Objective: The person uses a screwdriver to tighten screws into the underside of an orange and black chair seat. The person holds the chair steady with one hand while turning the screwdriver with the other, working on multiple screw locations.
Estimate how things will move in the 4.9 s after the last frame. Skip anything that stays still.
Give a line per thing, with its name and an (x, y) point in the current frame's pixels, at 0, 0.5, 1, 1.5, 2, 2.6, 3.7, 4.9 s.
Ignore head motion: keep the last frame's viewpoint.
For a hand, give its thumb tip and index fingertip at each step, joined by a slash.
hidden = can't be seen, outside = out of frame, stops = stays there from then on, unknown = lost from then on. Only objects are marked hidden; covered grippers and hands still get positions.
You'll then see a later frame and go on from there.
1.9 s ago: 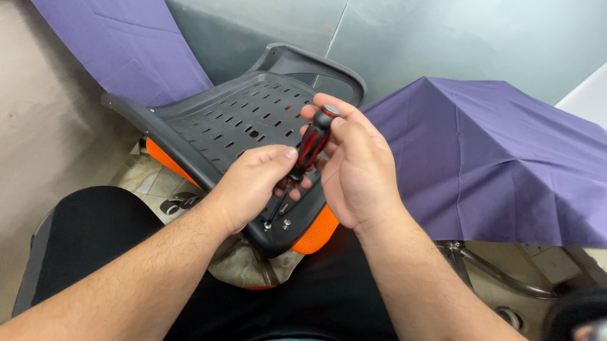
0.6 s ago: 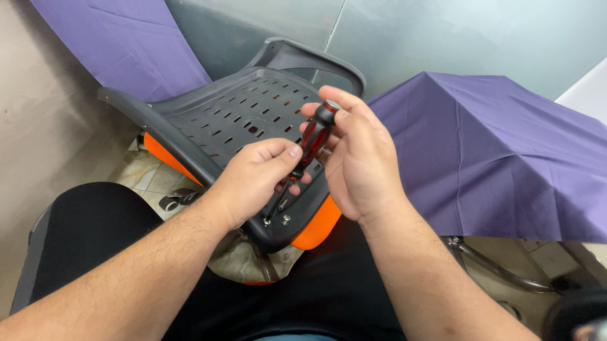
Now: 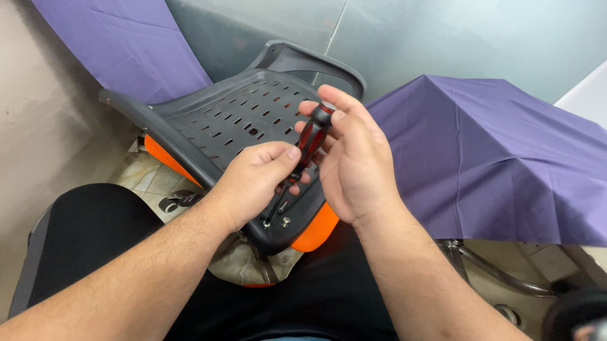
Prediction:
left hand: (296, 149)/(310, 164) (308, 165)/(306, 166) (296, 152)/(309, 166) (301, 165)/(303, 169) (296, 149)/(305, 159) (288, 146)/(303, 162) (299, 155)/(307, 162) (299, 155)/(305, 163)
right hand: (338, 118)/(326, 95) (329, 114)/(329, 104) (338, 119)/(324, 97) (331, 117)/(331, 99) (331, 120)/(327, 99) (329, 122)/(322, 99) (321, 121)/(323, 102) (325, 125)/(317, 102)

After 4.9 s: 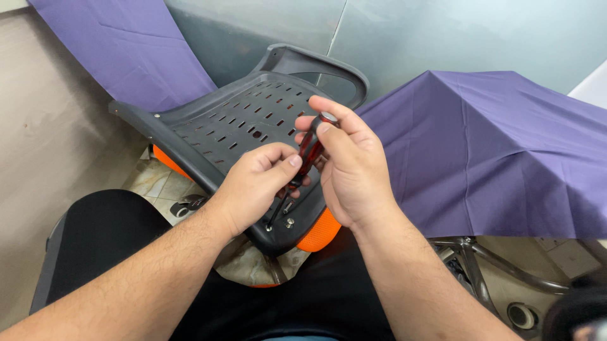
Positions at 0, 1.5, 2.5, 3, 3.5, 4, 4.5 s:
red and black screwdriver: (307, 155) (309, 156) (335, 145) (351, 137) (341, 151) (333, 151) (315, 152)
orange and black chair seat with armrests: (253, 139) (253, 139) (270, 147) (272, 145) (274, 144) (269, 144) (260, 151)
left hand: (299, 159)/(306, 167) (303, 160)/(309, 168) (271, 147)/(267, 150) (285, 181)/(269, 162) (286, 183)/(278, 171) (286, 186)/(256, 177) (292, 183)/(288, 172)
right hand: (323, 128)/(315, 106) (315, 137)/(314, 119) (322, 141)/(330, 120) (335, 146)/(339, 135) (325, 160)/(325, 139) (321, 160)/(323, 138) (307, 163)/(310, 141)

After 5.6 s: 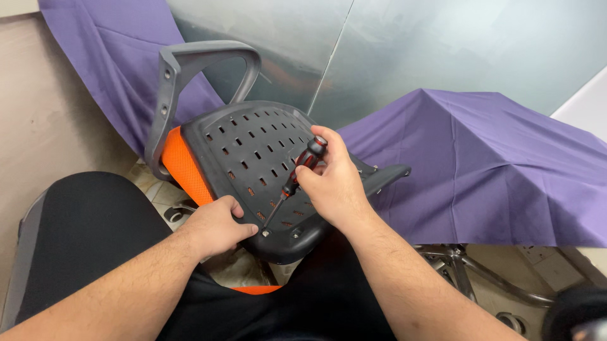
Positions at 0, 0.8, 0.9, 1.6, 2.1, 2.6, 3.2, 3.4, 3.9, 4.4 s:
left hand: (254, 231)/(238, 220) (268, 232)/(264, 231) (268, 233)/(264, 231) (281, 205)/(283, 199) (283, 196)/(291, 189) (286, 197)/(288, 189) stops
right hand: (301, 171)/(314, 130) (309, 171)/(316, 129) (303, 170)/(309, 125) (300, 148)/(293, 136) (305, 147)/(290, 134) (305, 144)/(293, 133) (309, 144)/(294, 135) (305, 145)/(295, 128) (315, 146)/(296, 136) (308, 144)/(297, 134)

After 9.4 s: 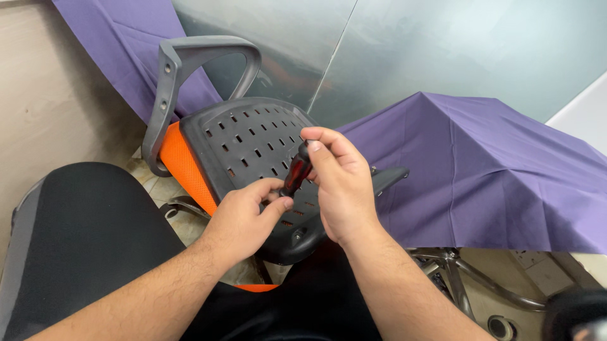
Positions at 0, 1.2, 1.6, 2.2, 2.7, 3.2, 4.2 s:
left hand: (289, 201)/(287, 189) (278, 224)/(275, 216) (265, 232)/(263, 229) (264, 233)/(262, 230) (263, 231)/(271, 214) (264, 231)/(267, 217) (261, 228)/(265, 215)

